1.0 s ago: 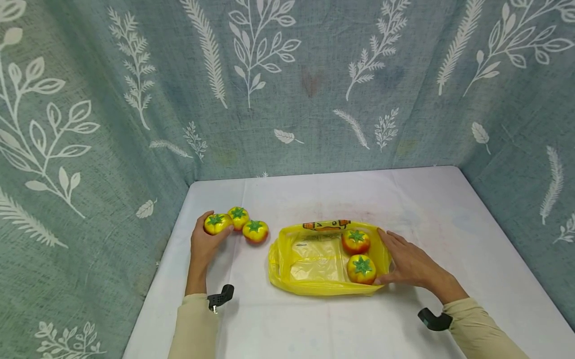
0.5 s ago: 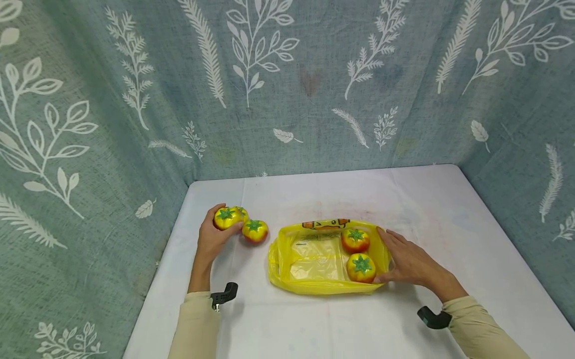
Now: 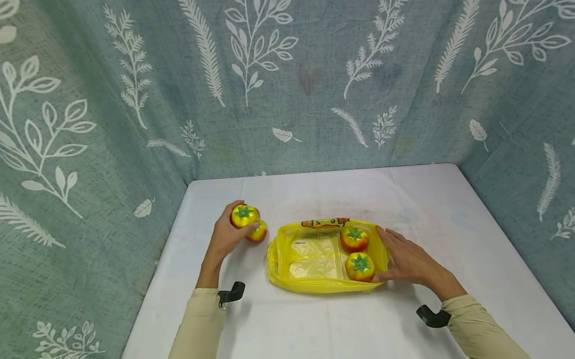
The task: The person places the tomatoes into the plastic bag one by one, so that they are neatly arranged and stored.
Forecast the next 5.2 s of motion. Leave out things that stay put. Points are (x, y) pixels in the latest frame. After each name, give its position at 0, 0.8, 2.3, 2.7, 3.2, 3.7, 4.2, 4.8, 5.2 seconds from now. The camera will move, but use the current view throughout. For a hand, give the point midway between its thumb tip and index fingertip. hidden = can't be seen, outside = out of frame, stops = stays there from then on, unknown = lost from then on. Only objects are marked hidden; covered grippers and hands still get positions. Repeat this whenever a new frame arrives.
yellow-red tomato with green top: (243, 216) (274, 222) (322, 246) (326, 253) (330, 261) (335, 265) stops
left hand: (241, 212) (269, 218) (317, 245) (321, 252) (325, 260) (327, 264) (328, 266) (328, 262) (329, 251)

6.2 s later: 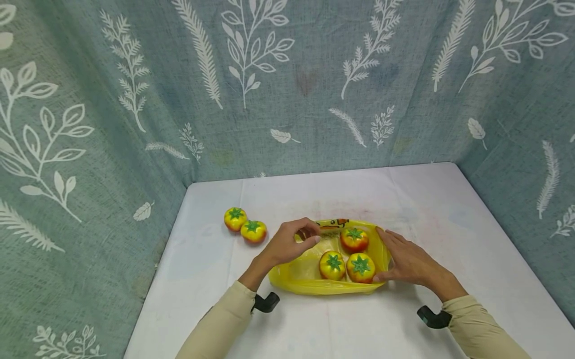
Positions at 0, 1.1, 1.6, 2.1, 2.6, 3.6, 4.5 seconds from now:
left hand: (309, 236) (255, 213) (235, 215) (228, 220) (228, 222) (242, 228) (247, 225)

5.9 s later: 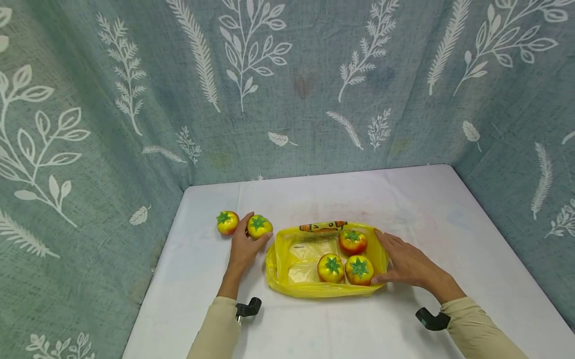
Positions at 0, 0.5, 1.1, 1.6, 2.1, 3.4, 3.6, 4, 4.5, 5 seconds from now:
yellow-red tomato with green top: (260, 227) (270, 225) (282, 226) (296, 232) (307, 237) (323, 241) stops
left hand: (252, 222) (262, 220) (275, 222) (290, 228) (302, 234) (319, 238) stops

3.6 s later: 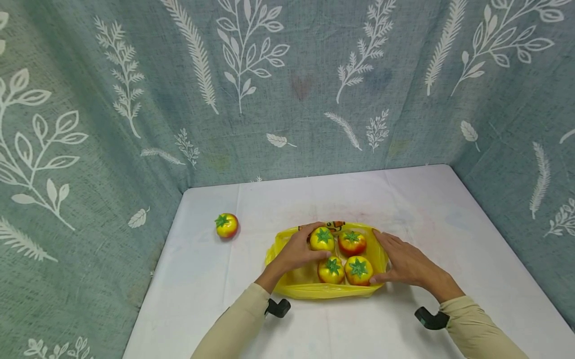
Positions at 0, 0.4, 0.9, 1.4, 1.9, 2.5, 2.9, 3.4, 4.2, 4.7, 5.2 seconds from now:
left hand: (318, 237) (318, 234) (317, 234) (318, 235) (319, 235) (319, 236) (318, 234) (310, 230) (277, 223) (252, 219) (229, 219)

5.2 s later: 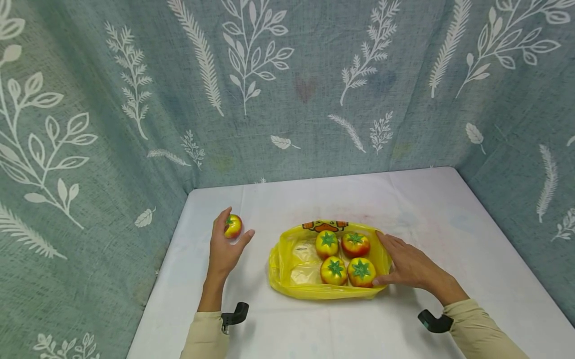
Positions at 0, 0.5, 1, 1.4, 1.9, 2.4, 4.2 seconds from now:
yellow-red tomato with green top: (232, 226) (232, 226) (232, 226) (232, 226) (232, 226) (231, 225) (247, 224)
left hand: (233, 219) (221, 220) (219, 223) (219, 224) (217, 224) (219, 221) (238, 221)

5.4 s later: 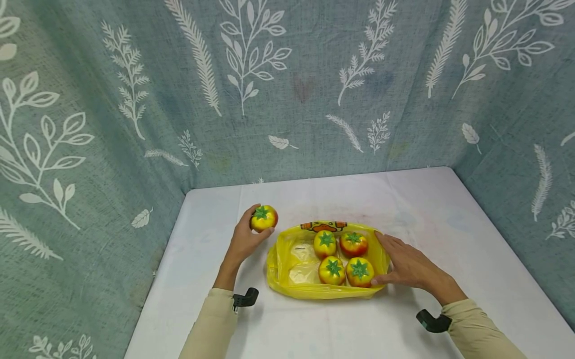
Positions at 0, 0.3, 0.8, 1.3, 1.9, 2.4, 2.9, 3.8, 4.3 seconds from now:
yellow-red tomato with green top: (264, 218) (268, 219) (277, 223) (285, 229) (296, 241) (298, 249) (300, 256) (302, 261) (304, 265)
left hand: (256, 217) (260, 218) (269, 222) (277, 228) (288, 239) (290, 247) (291, 254) (295, 259) (297, 264)

